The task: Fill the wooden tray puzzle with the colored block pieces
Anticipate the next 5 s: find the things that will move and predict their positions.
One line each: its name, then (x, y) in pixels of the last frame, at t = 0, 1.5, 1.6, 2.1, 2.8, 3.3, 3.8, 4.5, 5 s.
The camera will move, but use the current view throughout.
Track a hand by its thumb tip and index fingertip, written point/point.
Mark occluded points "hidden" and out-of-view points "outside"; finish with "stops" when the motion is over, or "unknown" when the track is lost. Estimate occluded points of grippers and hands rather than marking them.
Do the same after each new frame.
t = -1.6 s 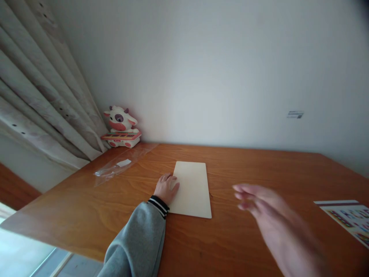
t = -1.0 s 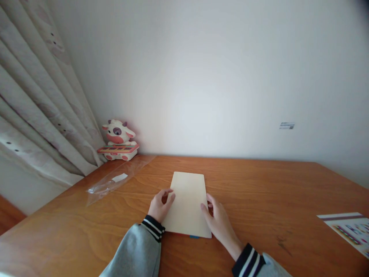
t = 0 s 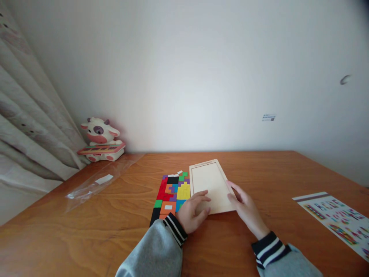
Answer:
wooden puzzle tray: (211, 186) (211, 207) stops
green square block: (183, 217) (183, 217) (183, 217) (183, 217) (183, 217) (178, 221) (205, 208) (206, 211) (206, 212)
green square block: (178, 203) (178, 203) (178, 203) (178, 204) (180, 201) (180, 201) (191, 204) (198, 220) (200, 212)
left hand: (208, 210)/(211, 201) (176, 196)/(180, 192) (178, 198)/(182, 195) (180, 208)/(183, 200) (182, 206)/(184, 199) (181, 205)/(183, 198) (189, 206)/(189, 207) (202, 227)/(201, 222) (199, 218)/(204, 215)
right hand: (227, 192)/(226, 181) (206, 207)/(205, 192) (206, 209)/(206, 192) (200, 202)/(197, 199) (180, 227)/(180, 215) (177, 227)/(178, 219) (204, 207)/(204, 205) (206, 211)/(204, 208) (206, 215)/(205, 210)

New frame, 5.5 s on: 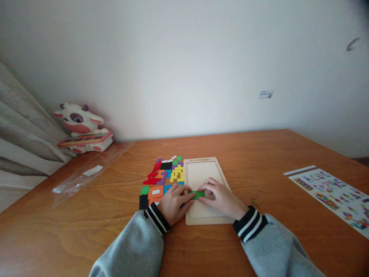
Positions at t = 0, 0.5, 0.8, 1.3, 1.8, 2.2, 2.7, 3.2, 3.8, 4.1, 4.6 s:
green square block: (145, 191) (145, 191) (145, 191) (145, 188) (140, 187) (155, 186) (177, 184) (201, 182) (200, 187) stops
left hand: (192, 201)/(197, 195) (170, 183)/(171, 182) (146, 185)/(146, 183) (148, 185)/(145, 182) (144, 184)/(143, 182) (143, 183)/(144, 180) (168, 190)/(174, 188) (194, 191)/(201, 186) (191, 206)/(202, 205) (191, 206)/(201, 206) (192, 204)/(202, 202)
right hand: (199, 197)/(198, 193) (200, 195)/(199, 192) (201, 192)/(199, 192) (201, 192)/(199, 192) (199, 200)/(196, 189) (197, 200)/(194, 191) (195, 198)/(192, 189) (203, 181)/(200, 174) (202, 185)/(198, 183) (201, 187)/(196, 185) (201, 186)/(199, 182)

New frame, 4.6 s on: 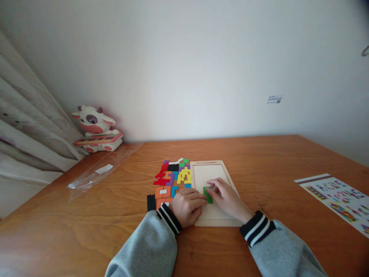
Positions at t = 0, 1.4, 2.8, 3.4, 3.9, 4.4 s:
green square block: (186, 161) (187, 159) (212, 210) stops
left hand: (200, 206)/(209, 205) (188, 184)/(190, 183) (181, 176)/(185, 170) (187, 175)/(188, 169) (182, 181)/(185, 175) (181, 170)/(181, 172)
right hand: (208, 189)/(206, 184) (187, 159)/(188, 158) (213, 199)/(212, 202) (212, 199)/(212, 201) (213, 198)/(211, 201) (215, 194)/(213, 199)

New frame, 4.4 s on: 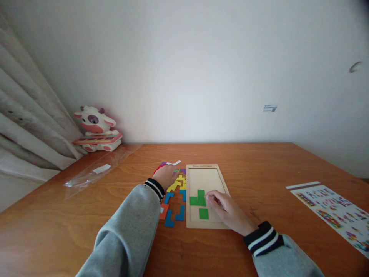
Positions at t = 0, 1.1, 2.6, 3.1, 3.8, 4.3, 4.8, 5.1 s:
green square block: (204, 213) (204, 213) (204, 213) (204, 213) (210, 209) stops
green square block: (176, 172) (179, 170) (211, 201) (211, 200) (217, 201) stops
left hand: (177, 173)/(177, 174) (179, 172)/(180, 168) (199, 209)/(201, 207) (200, 209)/(202, 207) (206, 217)/(209, 207) (207, 221)/(209, 208) (206, 220)/(210, 208) (206, 221)/(211, 211)
right hand: (207, 197)/(205, 202) (225, 184)/(221, 183) (210, 199)/(208, 198) (209, 199)/(206, 193) (212, 205)/(205, 191) (216, 197)/(209, 192) stops

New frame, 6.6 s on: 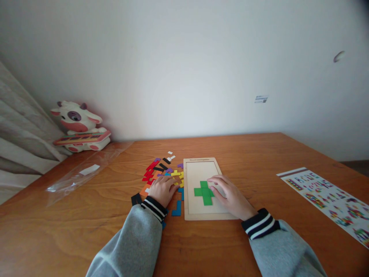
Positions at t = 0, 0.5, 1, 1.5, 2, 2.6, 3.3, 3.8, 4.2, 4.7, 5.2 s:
yellow T-shaped block: (176, 183) (174, 182) (177, 183) (188, 186) (196, 180) stops
yellow T-shaped block: hidden hidden hidden (166, 184) (166, 184) (166, 184) (169, 186) (185, 195) (201, 205) (201, 203) (201, 202)
left hand: (177, 185)/(177, 183) (176, 184)/(177, 175) (181, 182)/(184, 179) (196, 193)/(194, 177) (201, 205)/(204, 201) (201, 205)/(204, 200) (173, 185)/(173, 184) (174, 184)/(180, 184) (195, 204)/(201, 209) (193, 215)/(207, 210) (190, 203)/(199, 198)
right hand: (213, 187)/(207, 182) (212, 187)/(207, 182) (213, 188)/(207, 182) (191, 186)/(190, 186) (195, 175)/(194, 174) (198, 178)/(196, 177) (209, 173)/(206, 172) (210, 173)/(207, 171) (209, 177)/(206, 175) (205, 182)/(203, 179) (206, 182)/(203, 180)

